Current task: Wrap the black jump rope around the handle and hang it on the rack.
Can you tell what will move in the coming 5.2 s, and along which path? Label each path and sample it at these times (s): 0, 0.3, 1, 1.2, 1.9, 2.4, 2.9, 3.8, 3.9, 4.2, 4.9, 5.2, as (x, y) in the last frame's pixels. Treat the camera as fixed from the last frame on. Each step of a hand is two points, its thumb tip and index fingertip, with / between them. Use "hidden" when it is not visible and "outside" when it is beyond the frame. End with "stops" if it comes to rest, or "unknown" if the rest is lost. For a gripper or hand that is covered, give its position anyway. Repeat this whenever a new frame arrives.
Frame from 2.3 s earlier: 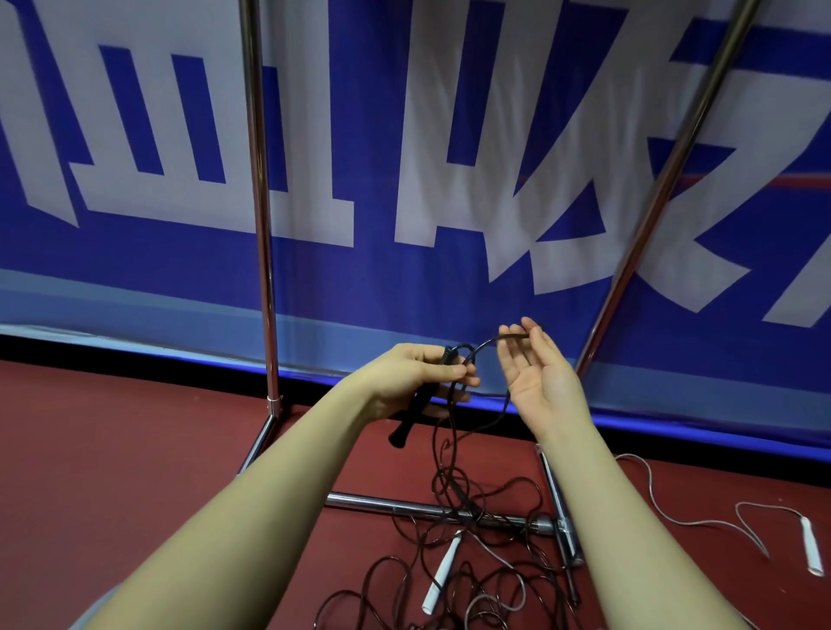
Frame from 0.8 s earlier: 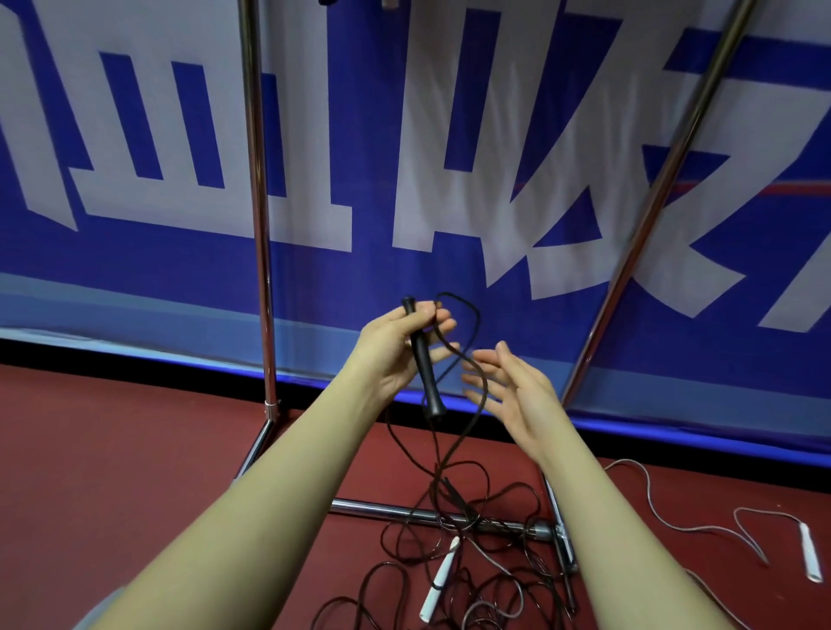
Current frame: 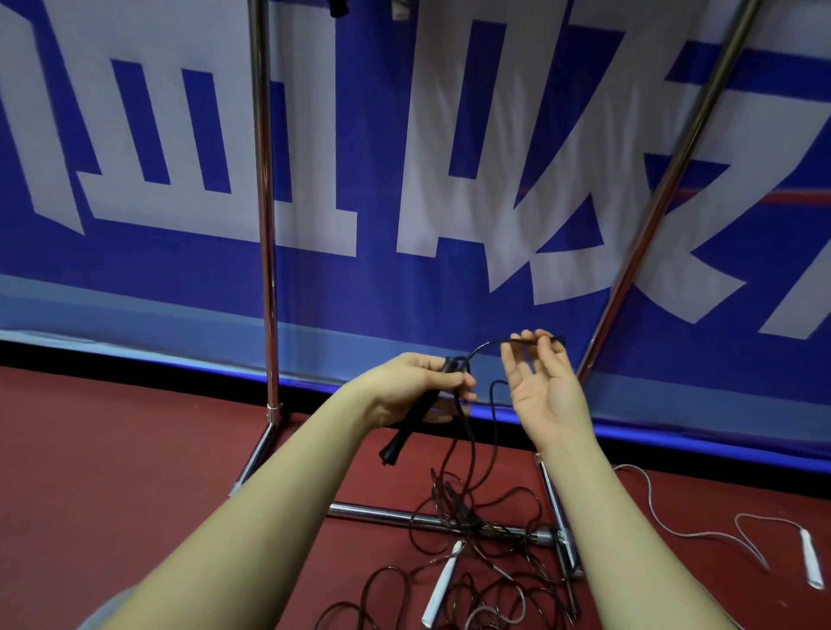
black jump rope: (425, 403) (423, 369) (420, 407) (431, 407) (413, 354) (426, 410) (441, 385) (416, 419) (416, 412) (419, 386) (402, 391) (434, 410)
left hand: (463, 376)/(472, 382) (437, 315)/(446, 314) (458, 377)/(471, 382) (471, 380)/(477, 378) (425, 303)/(429, 300) (464, 377)/(479, 385) (469, 337)/(478, 331) (456, 387)/(467, 393) (458, 380)/(466, 383) (439, 338)/(443, 336) (427, 338)/(435, 348) (449, 359)/(458, 381)
right hand: (535, 336)/(534, 333) (493, 360)/(471, 369) (523, 344)/(527, 341) (532, 340)/(533, 339) (462, 373)/(459, 367) (520, 336)/(522, 333) (499, 354)/(473, 358) (528, 351)/(524, 343) (525, 352)/(516, 345) (479, 366)/(454, 376) (451, 371)/(446, 368) (473, 353)/(471, 358)

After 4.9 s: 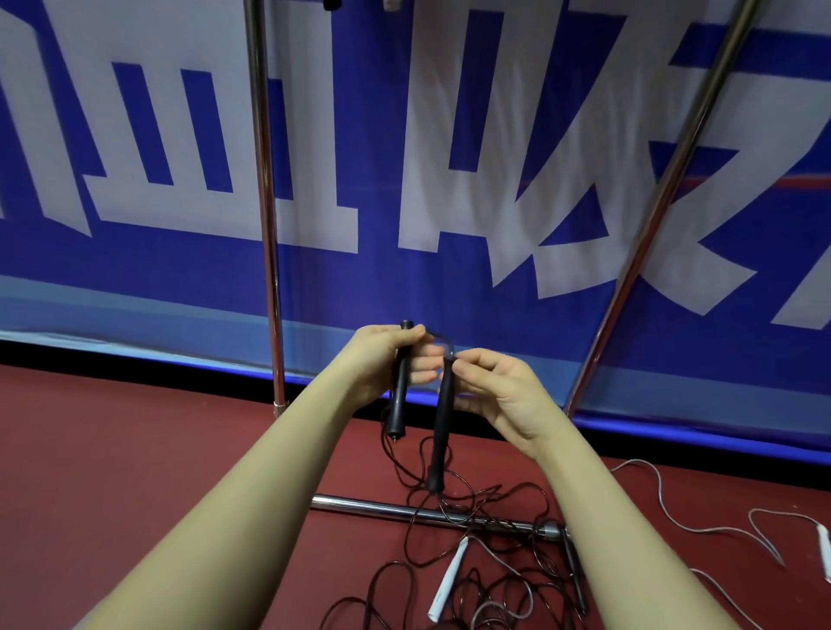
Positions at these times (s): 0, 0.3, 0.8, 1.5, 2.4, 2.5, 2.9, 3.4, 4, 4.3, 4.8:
black jump rope: (403, 386) (435, 404) (428, 396) (459, 348) (413, 342) (409, 332) (403, 328) (409, 331) (418, 335) (424, 332) (447, 367)
left hand: (428, 332)/(436, 343) (449, 353)/(458, 375) (462, 370)/(466, 391) (485, 349)/(459, 367) (396, 292)/(402, 312) (389, 285)/(397, 306) (374, 265)/(381, 306) (391, 264)/(390, 309) (404, 270)/(398, 315) (418, 281)/(422, 301) (437, 384)/(444, 335)
right hand: (452, 365)/(446, 362) (474, 347)/(472, 353) (481, 346)/(459, 364) (494, 340)/(479, 345) (457, 371)/(447, 384) (458, 360)/(455, 368) (453, 352)/(455, 324) (467, 356)/(459, 336) (451, 351)/(441, 349) (465, 349)/(458, 346) (473, 368)/(465, 372)

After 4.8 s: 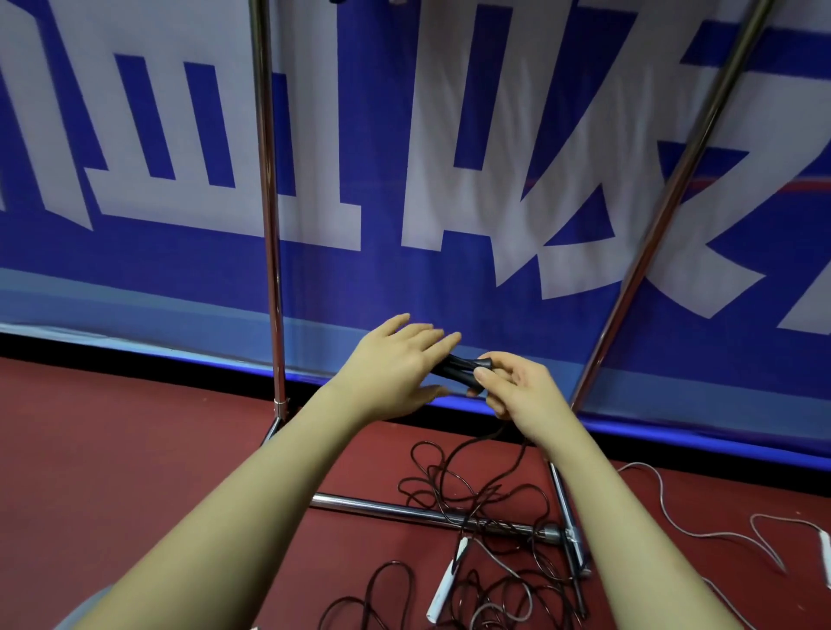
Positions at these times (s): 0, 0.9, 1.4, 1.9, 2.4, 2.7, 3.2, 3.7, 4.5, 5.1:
black jump rope: (449, 368) (448, 359) (458, 364) (452, 364) (462, 358) (449, 335) (455, 377) (484, 363) (450, 345) (472, 399)
left hand: (440, 385)/(447, 335) (458, 370)/(470, 325) (473, 378)/(452, 341) (464, 387)/(474, 351) (468, 370)/(482, 332) (448, 347)/(455, 322) (449, 384)/(458, 372) (487, 384)/(499, 350) (456, 363)/(454, 337) (466, 422)/(478, 390)
right hand: (476, 370)/(468, 373) (494, 353)/(488, 361) (497, 346)/(490, 337) (502, 341)/(497, 344) (513, 336)/(502, 341) (495, 363)/(490, 348) (507, 358)/(501, 350) (523, 338)/(504, 348) (487, 375)/(475, 379) (509, 346)/(511, 374)

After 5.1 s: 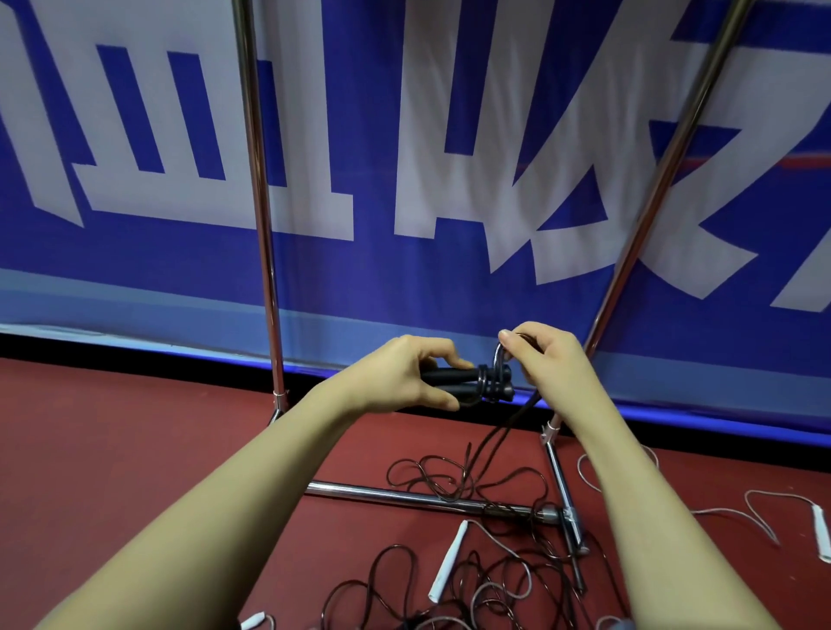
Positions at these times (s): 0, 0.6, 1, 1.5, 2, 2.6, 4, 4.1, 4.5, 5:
black jump rope: (465, 383) (471, 325) (449, 332) (418, 331) (464, 389) (479, 308) (477, 382) (483, 363) (470, 314) (441, 342)
left hand: (460, 405)/(471, 374) (475, 350)/(474, 318) (456, 351)/(452, 330) (423, 351)/(417, 329) (460, 411)/(471, 382) (475, 339)/(471, 308) (456, 402)/(461, 373) (467, 389)/(467, 356) (457, 344)/(449, 319) (428, 362)/(433, 342)
right hand: (501, 330)/(503, 358) (502, 338)/(486, 348) (463, 371)/(459, 385) (464, 372)/(458, 372) (503, 323)/(505, 358) (498, 327)/(487, 354) (485, 331)/(493, 360) (489, 339)/(489, 355) (477, 348)/(466, 376) (443, 391)/(435, 395)

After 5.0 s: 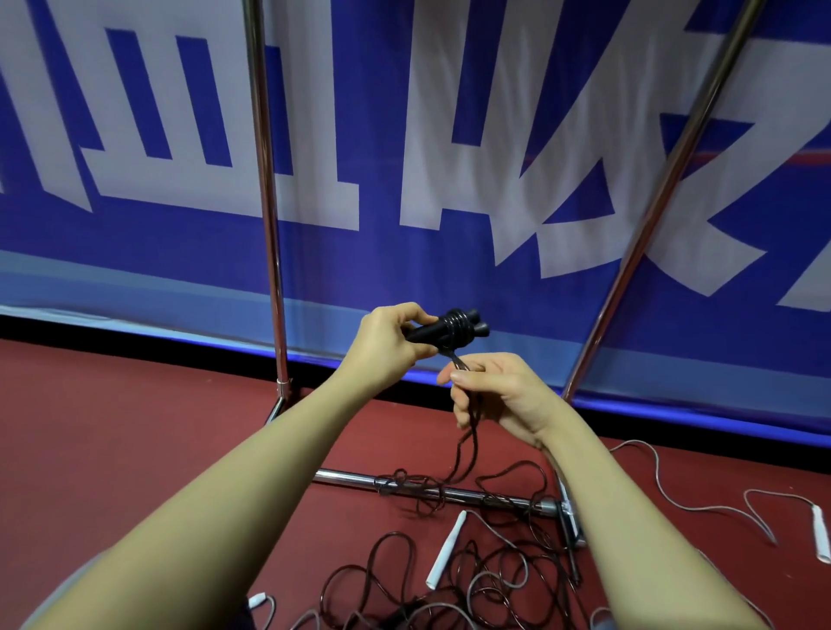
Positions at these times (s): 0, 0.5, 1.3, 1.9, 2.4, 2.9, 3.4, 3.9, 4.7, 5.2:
black jump rope: (444, 331) (458, 407) (473, 301) (453, 322) (465, 393) (489, 391) (474, 305) (457, 330) (469, 406) (500, 373)
left hand: (430, 352)/(436, 332) (429, 417)/(446, 397) (457, 331)/(446, 312) (432, 344)/(430, 328) (436, 401)/(447, 384) (460, 401)/(465, 377) (454, 334)/(446, 318) (434, 347)/(432, 332) (437, 407)/(456, 390) (469, 386)/(469, 355)
right hand: (445, 380)/(436, 383) (482, 330)/(490, 364) (480, 333)/(474, 365) (455, 363)/(442, 371) (476, 338)/(483, 375) (487, 332)/(496, 360) (471, 350)/(459, 371) (458, 376)/(455, 384) (487, 340)/(490, 374) (488, 331)/(495, 352)

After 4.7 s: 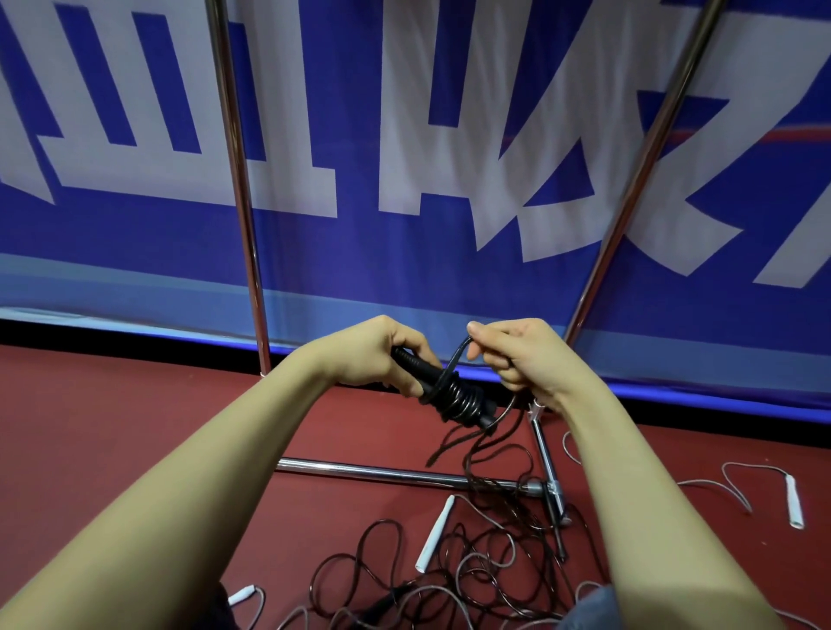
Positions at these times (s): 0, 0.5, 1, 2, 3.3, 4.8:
black jump rope: (449, 391) (479, 356) (449, 301) (464, 361) (455, 292) (450, 280)
left hand: (417, 393)/(436, 375) (447, 371)/(446, 339) (433, 317)/(413, 306) (430, 354)/(437, 338) (435, 332)/(447, 266) (440, 281)/(441, 259)
right hand: (465, 323)/(469, 358) (467, 315)/(473, 335) (437, 343)/(423, 361) (458, 322)/(464, 337) (479, 304)/(480, 290) (471, 304)/(458, 302)

